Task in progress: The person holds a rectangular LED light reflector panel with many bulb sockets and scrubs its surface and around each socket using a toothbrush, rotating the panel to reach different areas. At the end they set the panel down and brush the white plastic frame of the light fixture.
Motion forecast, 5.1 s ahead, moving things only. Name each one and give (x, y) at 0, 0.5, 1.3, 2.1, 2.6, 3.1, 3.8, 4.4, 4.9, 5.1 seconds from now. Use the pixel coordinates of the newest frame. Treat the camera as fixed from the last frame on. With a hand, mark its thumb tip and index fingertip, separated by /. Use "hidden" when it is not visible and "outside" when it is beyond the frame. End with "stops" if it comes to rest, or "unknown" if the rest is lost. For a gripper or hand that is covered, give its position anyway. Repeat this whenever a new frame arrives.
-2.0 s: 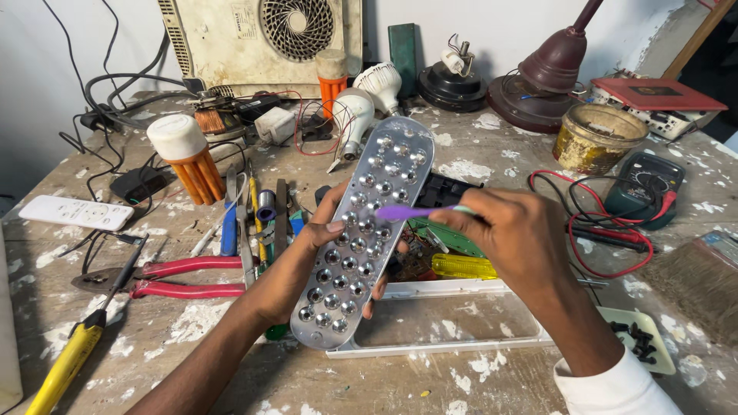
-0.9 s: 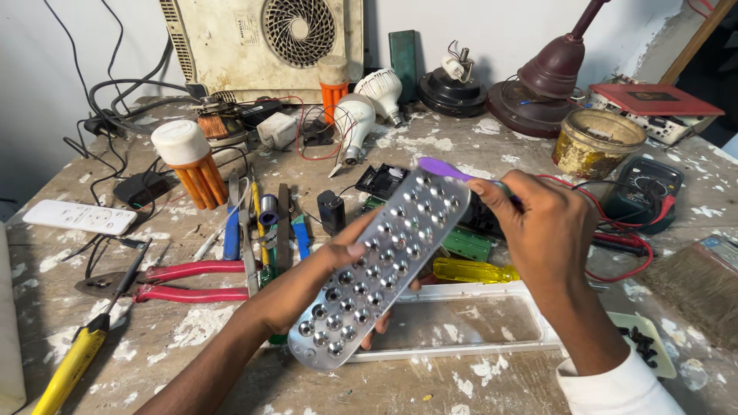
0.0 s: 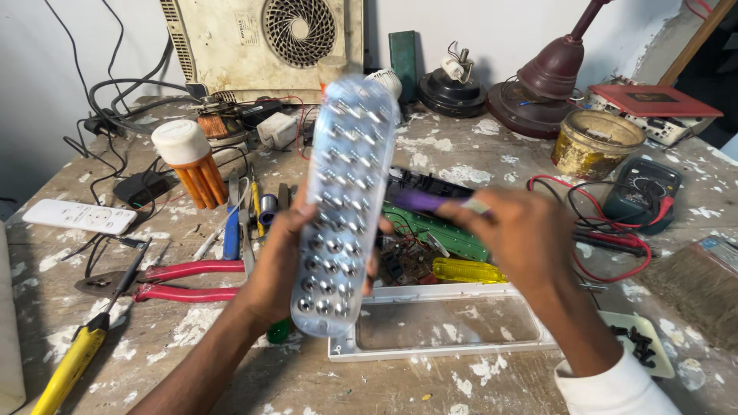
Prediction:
silver LED reflector panel: (344, 205) (342, 189) (335, 185) (306, 172) (321, 181) (345, 189) (377, 215) (380, 220) (422, 204) (430, 233)
purple toothbrush: (467, 206) (444, 222) (421, 247) (428, 257) (403, 268) (431, 230) (456, 208) (465, 195) (540, 177) (541, 169)
left hand: (313, 203)/(348, 169) (310, 188)/(338, 151) (313, 191)/(331, 146) (286, 181)/(298, 141) (299, 187)/(312, 145) (312, 190)/(364, 170) (359, 230)/(383, 219) (366, 244)/(387, 229) (362, 277)/(396, 211) (377, 293)/(407, 229)
right hand: (444, 211)/(478, 215) (427, 228)/(460, 230) (403, 261)/(440, 251) (413, 279)/(445, 260) (389, 287)/(421, 265) (411, 237)/(447, 238) (437, 211)/(473, 219) (448, 198)/(482, 212) (566, 176)/(514, 188) (544, 192)/(509, 182)

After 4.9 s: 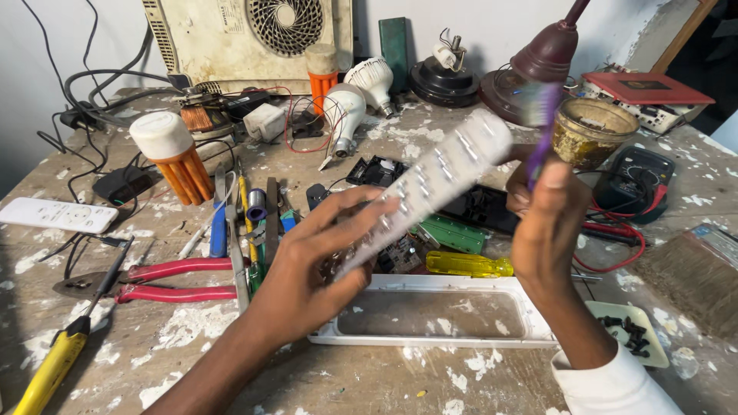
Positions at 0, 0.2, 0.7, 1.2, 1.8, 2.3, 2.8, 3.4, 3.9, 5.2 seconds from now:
silver LED reflector panel: (415, 196) (423, 226) (411, 211) (424, 218) (417, 198) (403, 179) (400, 182) (416, 179) (459, 173) (475, 167)
purple toothbrush: (535, 167) (536, 158) (532, 157) (541, 153) (539, 165) (487, 192) (478, 210) (587, 158) (616, 170) (531, 177)
left hand: (354, 273)/(388, 204) (371, 288)/(400, 222) (342, 270)/(351, 181) (357, 254)/(347, 171) (330, 216)/(328, 191) (302, 195)/(301, 168) (295, 191)/(299, 169) (297, 190)/(301, 173) (368, 206)/(357, 138) (411, 176)/(410, 139)
right hand: (561, 165)/(509, 179) (539, 182)/(503, 172) (507, 156)/(501, 177) (519, 142)/(524, 162) (509, 141)/(526, 140) (440, 204)/(484, 118) (479, 222)/(479, 142) (532, 170)/(524, 181) (567, 176)/(556, 186) (513, 202)/(541, 178)

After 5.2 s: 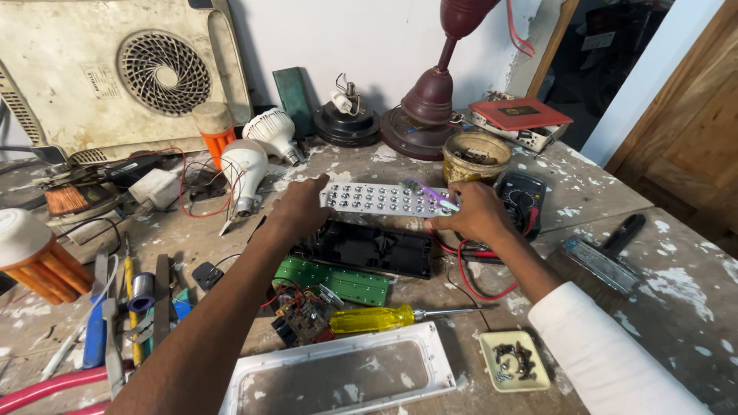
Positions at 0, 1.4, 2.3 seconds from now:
silver LED reflector panel: (390, 199) (387, 217) (387, 217)
purple toothbrush: (443, 201) (382, 283) (343, 349)
left hand: (332, 215)/(327, 178) (269, 400)/(276, 325) outside/(249, 340)
right hand: (430, 227)/(452, 199) (386, 289)/(381, 276) (376, 346)/(327, 353)

